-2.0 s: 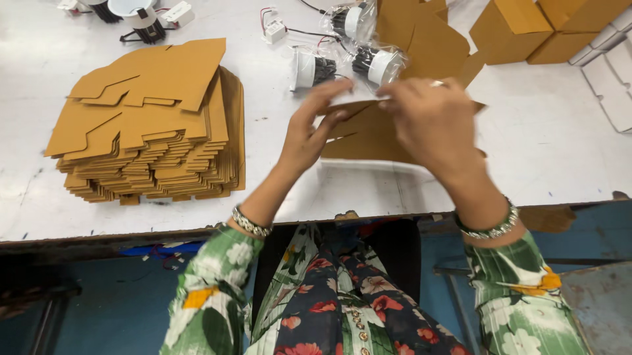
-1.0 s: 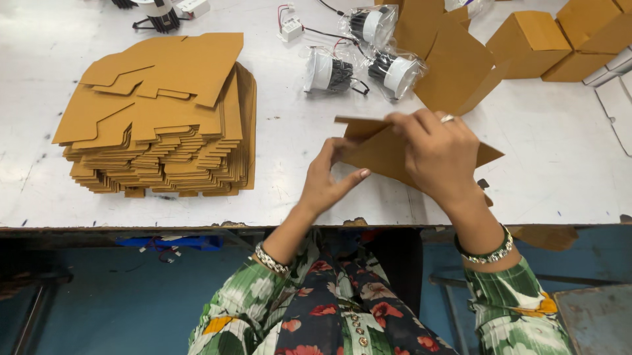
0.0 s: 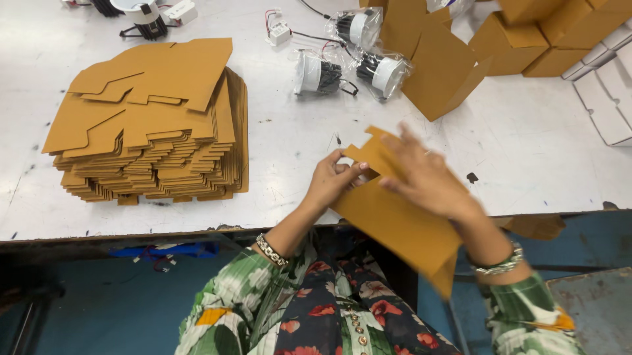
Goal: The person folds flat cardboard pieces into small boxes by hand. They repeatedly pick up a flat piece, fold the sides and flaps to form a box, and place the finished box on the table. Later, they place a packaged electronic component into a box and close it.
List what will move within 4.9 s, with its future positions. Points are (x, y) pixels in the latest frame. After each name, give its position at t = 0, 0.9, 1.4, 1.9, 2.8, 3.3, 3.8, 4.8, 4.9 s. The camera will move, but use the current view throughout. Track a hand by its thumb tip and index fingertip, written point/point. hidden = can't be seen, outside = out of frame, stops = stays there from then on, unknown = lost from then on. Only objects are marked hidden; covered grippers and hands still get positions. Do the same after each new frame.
brown cardboard folding box: (400, 207) (423, 187) (397, 151) (375, 147) (378, 144) (373, 158) (367, 156) (368, 107) (368, 106)
left hand: (363, 167)/(362, 159) (366, 175)/(391, 141) (345, 187)/(367, 175) (338, 181)/(347, 160) (314, 132)/(302, 97) (358, 148)/(352, 119) (342, 149)/(354, 121) (348, 152)/(357, 130) (349, 147)/(357, 128)
right hand: (386, 182)/(392, 138) (491, 137)/(466, 94) (445, 156)/(467, 102) (418, 167)/(433, 107) (427, 153)/(419, 105) (406, 152)/(406, 114) (384, 151)/(400, 120) (371, 158)/(367, 134) (371, 153)/(368, 132)

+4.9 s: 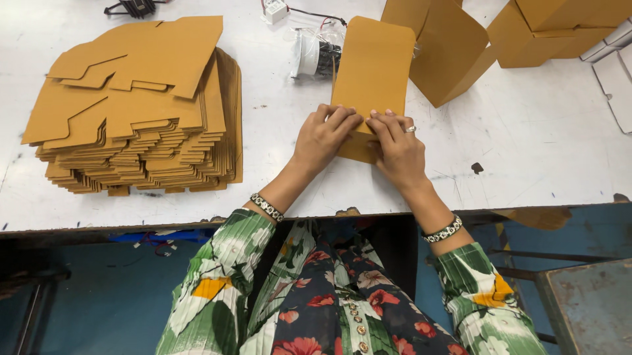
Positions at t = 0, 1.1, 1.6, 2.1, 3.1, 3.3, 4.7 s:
brown cardboard folding box: (370, 92) (375, 85) (373, 84) (369, 81) (451, 114) (462, 110) (447, 82)
brown cardboard folding box: (143, 56) (143, 56) (143, 56) (143, 56) (143, 56) (143, 56) (301, 38)
left hand: (349, 135)/(358, 116) (348, 130)/(351, 107) (347, 127)/(346, 102) (317, 103)/(288, 69) (299, 159)/(302, 147) (276, 173)/(278, 161) (233, 15)/(236, 17)
right hand: (373, 142)/(370, 120) (382, 136)/(386, 116) (393, 130)/(395, 116) (423, 127)/(463, 100) (420, 154)/(488, 131) (439, 143)/(486, 129) (413, 161)/(421, 149)

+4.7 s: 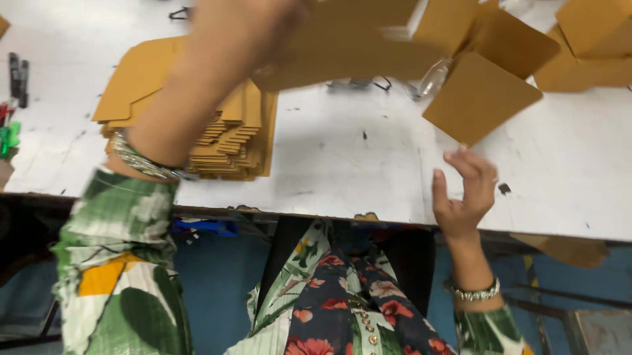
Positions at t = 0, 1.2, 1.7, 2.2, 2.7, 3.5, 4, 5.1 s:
brown cardboard folding box: (341, 44) (392, 142) (382, 157) (389, 177) (420, 66) (378, 119) (365, 119) (381, 139)
left hand: (280, 20)/(282, 22) (363, 142)/(353, 131) (358, 193)/(358, 177) (359, 205)/(362, 190) (392, 135)/(395, 116) (345, 171)/(348, 160) (319, 147)/(340, 133) (339, 129)/(352, 94)
right hand: (438, 170)/(448, 158) (370, 155)/(390, 100) (364, 209)/(369, 150) (368, 192)/(358, 118) (373, 135)/(484, 96) (411, 130)/(424, 72) (394, 139)/(412, 89) (412, 140)/(420, 102)

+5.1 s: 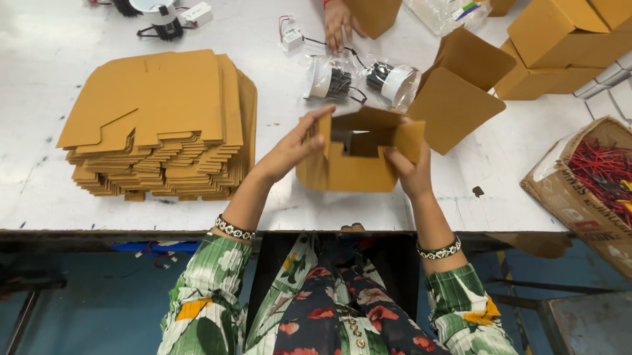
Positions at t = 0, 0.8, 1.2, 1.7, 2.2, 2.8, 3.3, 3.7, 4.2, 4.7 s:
brown cardboard folding box: (360, 151) (355, 166) (356, 164) (356, 162) (348, 158) (341, 150) (346, 145) (339, 135) (351, 131) (346, 126)
left hand: (321, 142)/(331, 110) (331, 188)/(312, 143) (326, 166)/(318, 140) (342, 180)/(343, 160) (337, 164)/(331, 132) (330, 163)/(326, 133) (334, 174)/(335, 138) (331, 188)/(325, 164) (331, 189)/(335, 152) (325, 168)/(331, 147)
right hand: (389, 151)/(394, 116) (387, 163)/(393, 129) (381, 170)/(391, 138) (379, 168)/(389, 137) (388, 204)/(378, 142) (353, 174)/(371, 141) (359, 165)/(375, 141) (354, 171)/(366, 145) (354, 181)/(369, 154) (353, 167)/(361, 154)

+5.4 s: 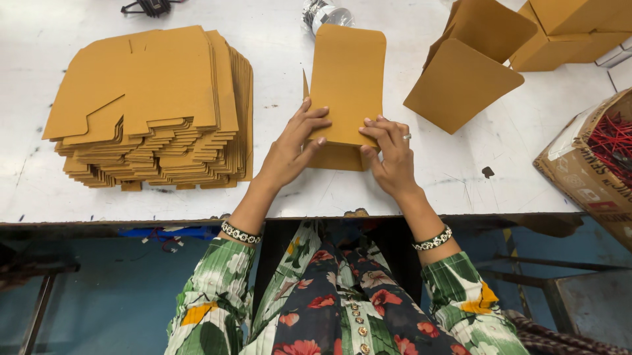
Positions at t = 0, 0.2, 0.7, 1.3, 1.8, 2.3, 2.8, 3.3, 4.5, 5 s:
brown cardboard folding box: (346, 99) (344, 101) (339, 99) (339, 99) (340, 132) (396, 136) (480, 155) (467, 88) (454, 87) (454, 87)
left hand: (326, 140)/(329, 124) (306, 125)/(309, 98) (271, 99)/(276, 74) (266, 117)/(266, 102) (306, 153)/(301, 130) (308, 155)/(300, 139) (311, 155)/(306, 141) (311, 155)/(306, 141) (218, 109)/(189, 84) (194, 106)/(174, 77)
right hand: (359, 146)/(363, 132) (377, 131)/(370, 122) (404, 121)/(385, 91) (419, 122)/(395, 112) (341, 176)/(383, 122) (384, 176)/(449, 135) (454, 182)/(538, 171) (437, 122)/(518, 96) (410, 162)/(412, 156) (413, 160)/(413, 155)

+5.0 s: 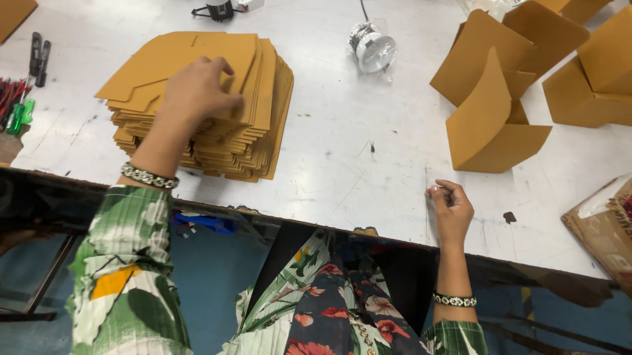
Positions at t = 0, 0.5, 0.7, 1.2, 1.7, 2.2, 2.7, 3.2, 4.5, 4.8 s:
brown cardboard folding box: (178, 71) (172, 32) (266, 53) (379, 200) (350, 188) (331, 183) (323, 162) (348, 173) (351, 146) (368, 188)
left hand: (237, 102)/(225, 74) outside/(84, 2) (151, 5)/(148, 23) (344, 123)/(358, 114) (323, 141)/(327, 122) (327, 175)/(325, 138) (333, 163)/(324, 147) (344, 204)/(340, 192) (345, 213)/(359, 190) (317, 224)/(362, 219)
right hand: (435, 188)/(436, 183) (438, 186)/(438, 182) (438, 185)/(438, 181) (489, 190)/(501, 181) (376, 149)/(373, 130) (369, 152)/(375, 126) (348, 172)/(359, 127) (354, 202)/(363, 164) (450, 159)/(443, 96) (420, 220)/(407, 135)

